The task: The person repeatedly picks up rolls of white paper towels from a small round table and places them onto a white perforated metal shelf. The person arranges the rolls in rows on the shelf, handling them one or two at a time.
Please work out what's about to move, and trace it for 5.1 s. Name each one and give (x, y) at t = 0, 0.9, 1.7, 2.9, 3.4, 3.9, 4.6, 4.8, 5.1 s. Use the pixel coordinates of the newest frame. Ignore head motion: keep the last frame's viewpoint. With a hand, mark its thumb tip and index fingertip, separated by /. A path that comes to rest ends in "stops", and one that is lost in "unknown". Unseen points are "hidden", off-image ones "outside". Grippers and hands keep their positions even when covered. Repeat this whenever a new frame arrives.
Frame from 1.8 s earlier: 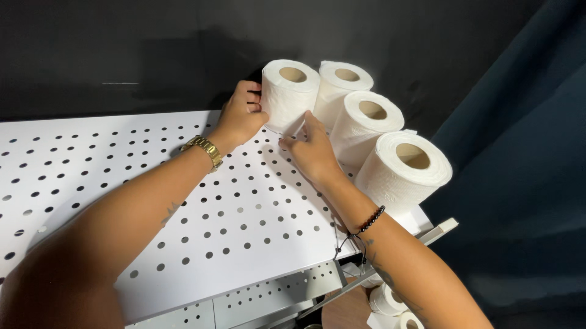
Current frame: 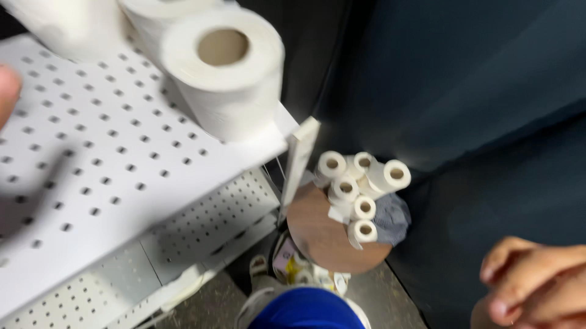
white paper roll: (330, 168) (330, 168) (323, 150) (306, 234) outside (38, 54) (24, 52) stops
right hand: outside (368, 205)/(359, 203) (376, 210)/(370, 210) (322, 273)/(337, 200) (131, 156)/outside (140, 56)/outside (108, 20)/outside (114, 17)/outside (125, 21)/outside

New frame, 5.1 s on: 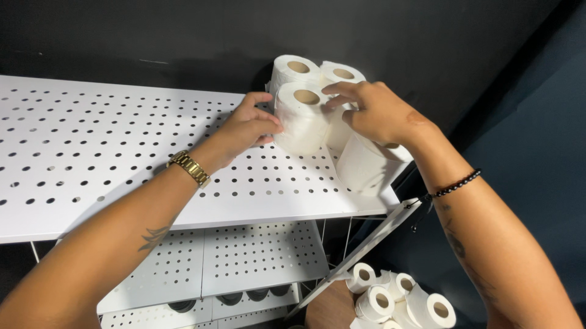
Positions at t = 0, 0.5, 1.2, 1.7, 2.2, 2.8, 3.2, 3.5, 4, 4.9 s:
white paper roll: (301, 118) (322, 118) hidden hidden hidden hidden hidden hidden hidden hidden
white paper roll: (432, 311) (432, 311) (432, 311) (432, 311) (442, 318) outside outside outside outside outside
left hand: (281, 134)/(271, 103) (297, 135)/(282, 74) (408, 303)/(412, 284) (415, 313)/(415, 305) outside/(411, 322) outside/(376, 323) outside outside outside outside
right hand: (353, 122)/(328, 98) (475, 156)/(452, 116) (483, 276)/(481, 252) (450, 328)/(454, 325) (427, 325)/(433, 326) outside outside outside outside outside

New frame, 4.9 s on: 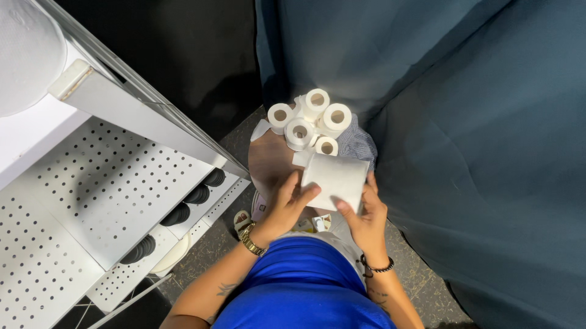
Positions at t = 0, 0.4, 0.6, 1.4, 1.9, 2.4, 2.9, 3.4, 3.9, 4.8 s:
white paper roll: (334, 182) (336, 184) (336, 186) (329, 185) (322, 194) (321, 202) (323, 201) (326, 191) (321, 200) (319, 205)
left hand: (328, 192)/(316, 188) (330, 190)/(322, 196) (318, 185)/(308, 204) (315, 170)/(310, 170) (315, 169)/(310, 168) (308, 170)/(308, 172) (286, 167)/(289, 170) (314, 212)/(293, 165) (295, 180)/(285, 155) (290, 170)/(288, 162)
right hand: (339, 201)/(345, 197) (337, 198)/(349, 204) (335, 204)/(350, 209) (329, 212)/(342, 211) (327, 219)/(337, 211) (329, 223)/(338, 217) (334, 220)/(338, 216) (349, 195)/(341, 191) (338, 211)/(340, 200) (334, 219)/(339, 209)

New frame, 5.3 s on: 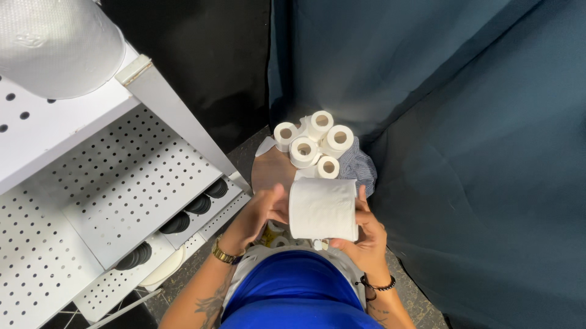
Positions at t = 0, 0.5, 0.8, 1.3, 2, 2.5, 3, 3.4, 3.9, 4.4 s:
white paper roll: (322, 209) (326, 197) (333, 188) (299, 183) (125, 196) outside outside outside outside outside
left hand: (283, 192)/(296, 208) (307, 213)/(311, 201) (310, 212)/(301, 191) (298, 211)/(297, 180) (66, 314)/outside outside outside outside outside (271, 175)/(231, 153)
right hand: (333, 245)/(346, 227) (345, 218)/(347, 212) (349, 201)/(348, 206) (318, 208)/(314, 203) (151, 272)/outside unknown

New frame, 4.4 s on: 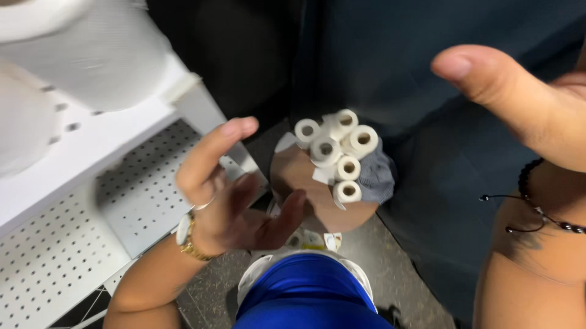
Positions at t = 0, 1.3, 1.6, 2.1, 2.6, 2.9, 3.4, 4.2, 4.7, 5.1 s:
white paper roll: (361, 142) (358, 173) (356, 200) (325, 192) (317, 200) (315, 199) (315, 208) (327, 183) (339, 189) (340, 195)
left hand: (291, 193)/(253, 177) (338, 210)/(329, 178) (345, 216)/(335, 208) (319, 190)/(299, 189) (327, 176)/(304, 184) (317, 178)/(310, 185) (315, 174)/(312, 178) (322, 212)/(312, 197) (330, 223)/(321, 208) (333, 222)/(321, 215)
right hand: (440, 55)/(454, 9) (366, 165)/(376, 164) (367, 185)/(367, 195) (326, 208)/(331, 190) (355, 192)/(325, 193) (351, 196)/(321, 198) (330, 227)/(328, 208) (344, 217)/(343, 190) (359, 197)/(352, 185) (356, 200)/(353, 191)

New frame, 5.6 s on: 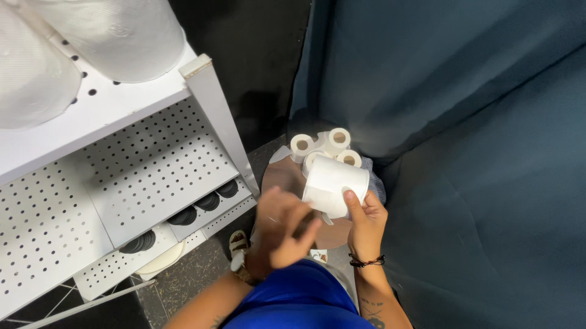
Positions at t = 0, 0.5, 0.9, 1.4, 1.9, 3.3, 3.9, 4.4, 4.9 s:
white paper roll: (335, 187) (292, 187) (271, 230) outside hidden outside hidden hidden hidden
left hand: (321, 228)/(312, 211) (301, 212)/(300, 185) (252, 286)/(242, 180) outside unknown
right hand: (349, 194)/(348, 196) (307, 207)/(300, 190) (292, 273)/(304, 155) (97, 295)/outside unknown

